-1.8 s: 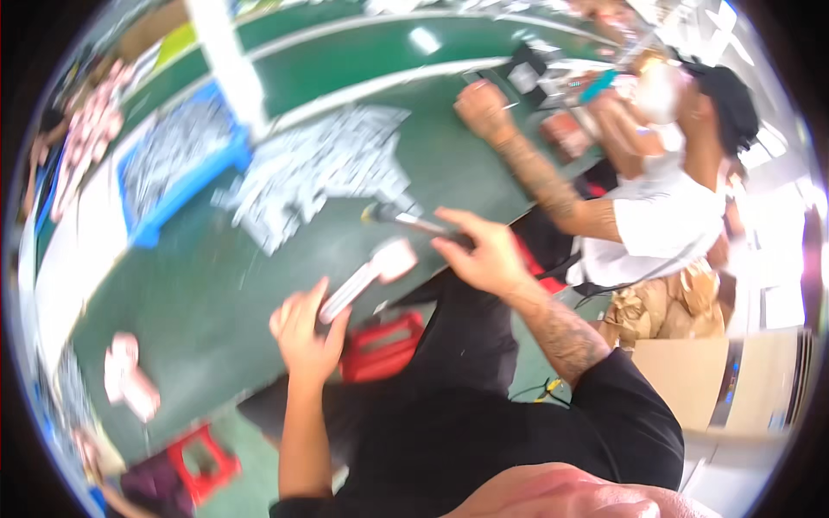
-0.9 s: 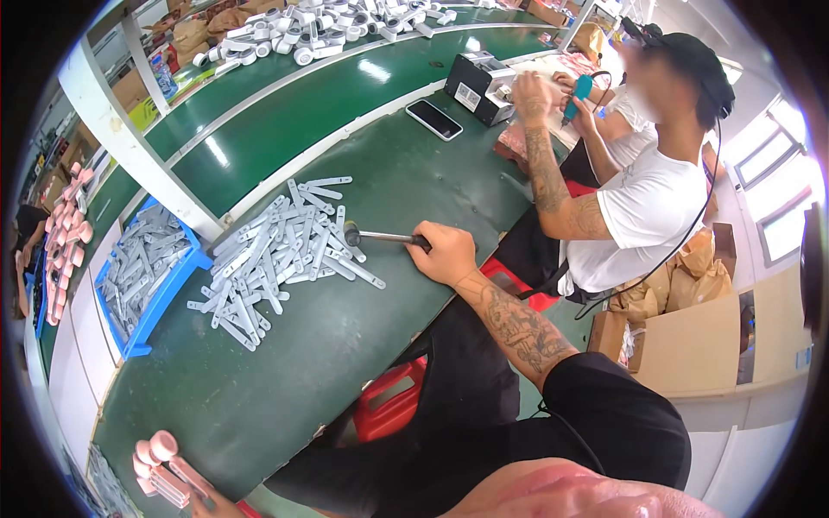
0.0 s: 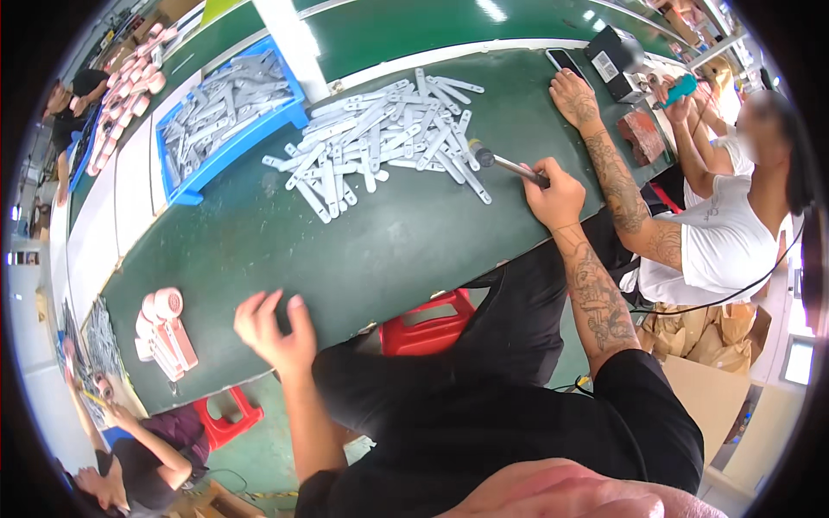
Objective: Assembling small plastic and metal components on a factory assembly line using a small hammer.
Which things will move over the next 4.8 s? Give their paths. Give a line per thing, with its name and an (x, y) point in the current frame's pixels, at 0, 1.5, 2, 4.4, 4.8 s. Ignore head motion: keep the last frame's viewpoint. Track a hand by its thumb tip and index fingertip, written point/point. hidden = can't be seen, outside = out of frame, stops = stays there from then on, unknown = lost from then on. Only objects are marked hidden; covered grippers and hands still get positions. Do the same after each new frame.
small mallet with black grip: (510, 167) (523, 176) (510, 181) (497, 180) (498, 183)
left hand: (293, 300)/(278, 292) (296, 283)/(293, 286) (280, 292)/(278, 294) unknown
right hand: (526, 167)/(540, 169) (532, 168)/(548, 175) (521, 171)/(538, 180) (511, 174)/(531, 178) (511, 178)/(531, 182)

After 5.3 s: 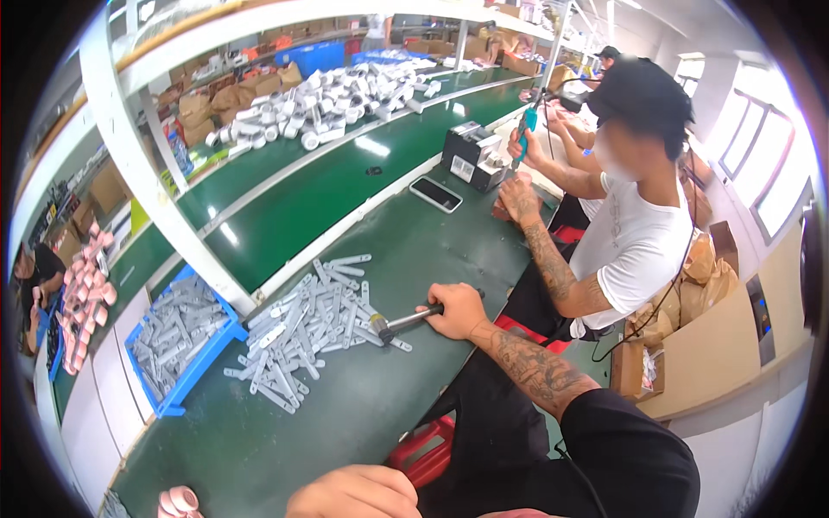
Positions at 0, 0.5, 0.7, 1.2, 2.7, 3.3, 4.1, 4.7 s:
small mallet with black grip: (411, 317) (409, 319) (408, 319) (415, 318) (388, 216) (429, 288) (398, 336) (438, 366)
pink handheld fan body: hidden hidden hidden hidden (418, 250) (432, 327) (407, 366) (413, 369)
gray cover strip: hidden hidden hidden hidden (402, 339) (399, 340) (391, 384) (396, 386)
left hand: outside outside outside outside (408, 350)/(407, 340) (403, 341)/(401, 334) (397, 382)/(392, 377) (402, 383)/(396, 380)
right hand: (420, 310)/(438, 304) (418, 310)/(436, 304) (417, 311)/(435, 305) (422, 309)/(441, 303) (410, 226)/(395, 204) (442, 321)/(441, 299) (413, 366)/(415, 337) (480, 377)/(459, 362)

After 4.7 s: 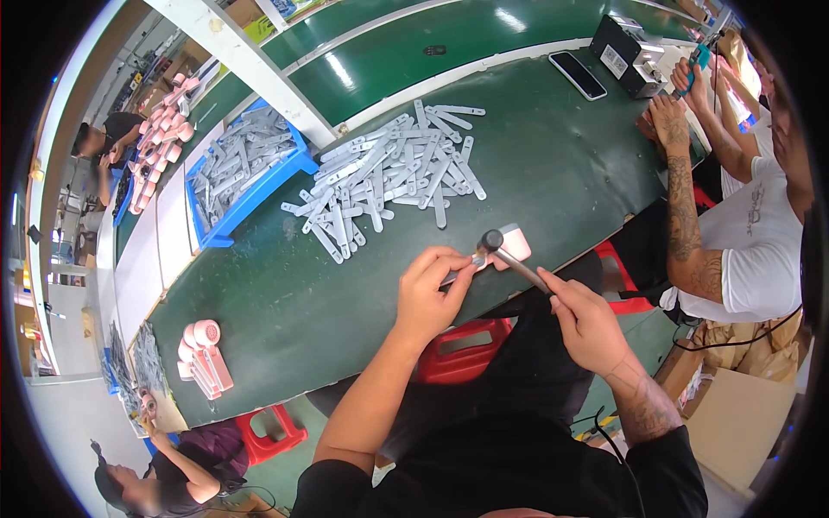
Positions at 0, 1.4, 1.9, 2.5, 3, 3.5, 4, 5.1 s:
small mallet with black grip: (518, 265) (527, 267) (509, 277) (533, 267) (531, 267) (490, 283) (484, 294) (469, 114)
pink handheld fan body: (490, 256) (475, 261) (479, 263) (475, 261) (475, 260) (478, 258) (478, 255) (324, 348)
pink handheld fan body: hidden hidden hidden (475, 143) (475, 143) (475, 143) (475, 143) (502, 138)
gray cover strip: (462, 268) (454, 269) (454, 274) (457, 269) (459, 268) (457, 272) (462, 266) (318, 369)
left hand: (471, 268)/(466, 261) (457, 283)/(444, 268) (462, 282)/(446, 269) (465, 279)/(449, 273) (467, 282)/(448, 272) (468, 284)/(450, 245) (464, 286)/(443, 235) (328, 375)/(314, 367)
right hand: (557, 301)/(542, 271) (556, 304)/(542, 267) (547, 305)/(529, 274) (563, 305)/(555, 266) (555, 306)/(541, 268) (527, 313)/(507, 280) (526, 317)/(505, 288) (493, 124)/(473, 103)

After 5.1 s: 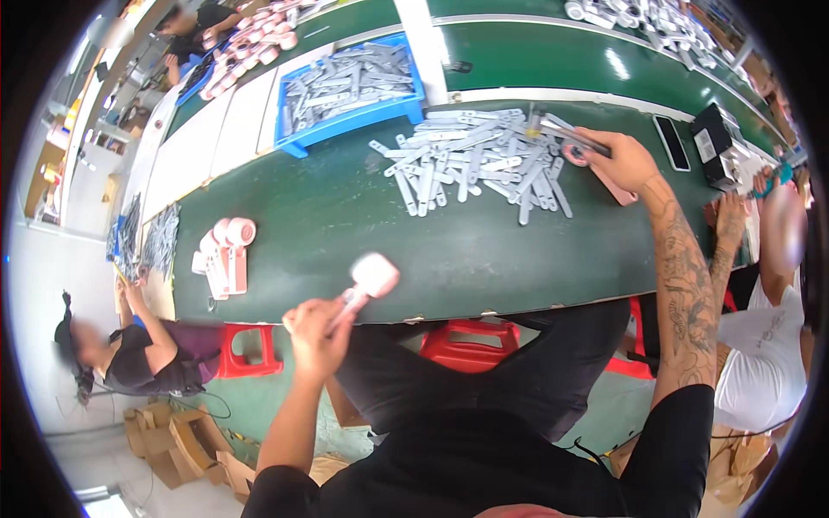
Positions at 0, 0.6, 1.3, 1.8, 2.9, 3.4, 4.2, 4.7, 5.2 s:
small mallet with black grip: (573, 136) (636, 211) (523, 215) (523, 215) (547, 288) (553, 284) (540, 282) (487, 292) (637, 250)
pink handheld fan body: (360, 290) (255, 254) stops
pink handheld fan body: (600, 170) (596, 261) (507, 269) (509, 268) (495, 275) (487, 275) (496, 265) (496, 264) (503, 263)
gray cover strip: (346, 308) (256, 271) hidden hidden hidden hidden hidden hidden hidden
left hand: (348, 318)/(340, 305) (395, 202)/(409, 191) (469, 274)/(483, 260) (482, 280)/(488, 269) (485, 280)/(481, 280) (460, 296)/(452, 274) (469, 285)/(460, 267) (469, 285)/(456, 235) (483, 288)/(482, 246)
right hand: (589, 155)/(579, 128) (621, 242)/(648, 254) (504, 255)/(549, 263) (503, 255)/(545, 261) (560, 331)/(555, 291) (584, 335)/(581, 296) (568, 329)/(563, 289) (532, 331)/(517, 297) (612, 285)/(631, 256)

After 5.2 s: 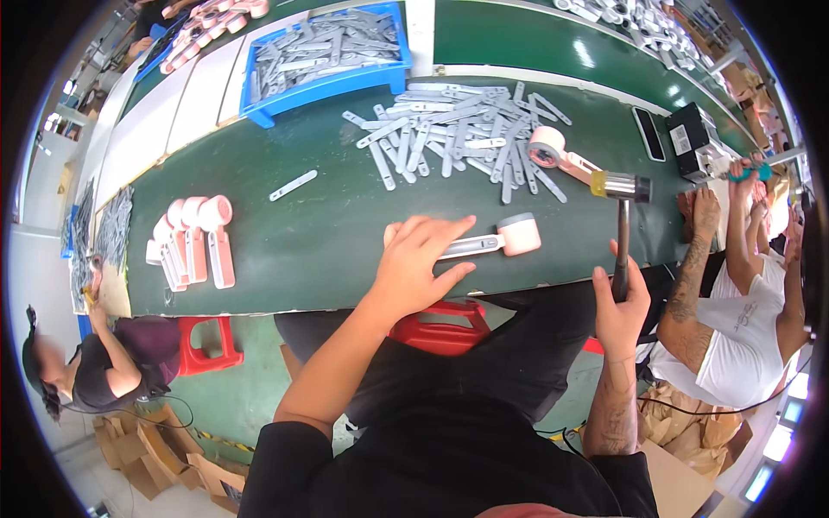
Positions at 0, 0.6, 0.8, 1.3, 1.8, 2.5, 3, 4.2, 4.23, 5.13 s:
small mallet with black grip: (623, 233) (533, 116) (601, 108) (639, 174) (603, 164) (516, 194) (527, 228) (512, 271) (520, 265) (468, 281)
pink handheld fan body: (492, 242) (307, 268) (227, 242) stops
pink handheld fan body: (565, 157) (552, 140) (605, 171) (603, 231) (580, 224) (497, 250) (490, 251) (479, 255) (477, 253) (484, 257)
gray cover strip: (469, 246) (291, 288) (223, 265) hidden hidden hidden hidden hidden hidden hidden
gray cover strip: (293, 185) (293, 185) (293, 185) (318, 174) (396, 234) (468, 254) (458, 258) (451, 259) (453, 258) (461, 259)
left hand: (467, 267)/(468, 224) (285, 302)/(278, 287) (225, 270)/(208, 255) (309, 186)/(307, 182) (397, 246)/(397, 226) (470, 257)/(476, 247) (465, 260)/(468, 251) (444, 273)/(433, 255) (444, 273)/(433, 255) (444, 274)/(424, 225)
right hand: (598, 265)/(616, 239) (545, 157)/(562, 130) (599, 148)/(620, 149) (619, 195)/(615, 204) (592, 206)/(598, 191) (494, 247)/(525, 236) (555, 274)/(558, 264) (548, 319)/(543, 282) (552, 320)/(549, 282) (521, 318)/(506, 285)

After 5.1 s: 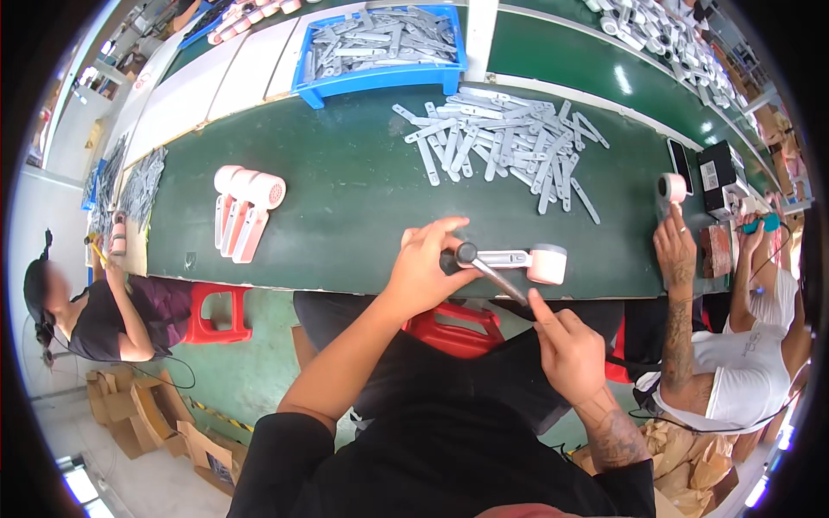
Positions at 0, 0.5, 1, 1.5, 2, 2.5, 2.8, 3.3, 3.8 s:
small mallet with black grip: (500, 281) (606, 284) (629, 144) (638, 178) (615, 229) (540, 211) (531, 201) (541, 235) (543, 279)
pink handheld fan body: (518, 260) (525, 258) (310, 236) (262, 212) (269, 212) stops
pink handheld fan body: (674, 201) (674, 201) (643, 178) (642, 222) (601, 267) (541, 252) (532, 249) stops
gray cover strip: (495, 259) (497, 257) (290, 252) (246, 230) hidden hidden hidden hidden hidden
left hand: (476, 272)/(464, 221) (479, 273)/(487, 240) (282, 271)/(276, 255) (255, 228)/(238, 218) (469, 147)/(456, 140) (484, 247)/(495, 230) (489, 262)/(498, 252) stops
right hand: (545, 325)/(538, 289) (596, 315)/(619, 284) (640, 175)/(641, 145) (645, 203)/(648, 185) (611, 257)/(628, 253) (533, 251)/(563, 243) (518, 251)/(550, 242) (562, 279)/(568, 256) (573, 328)/(575, 292)

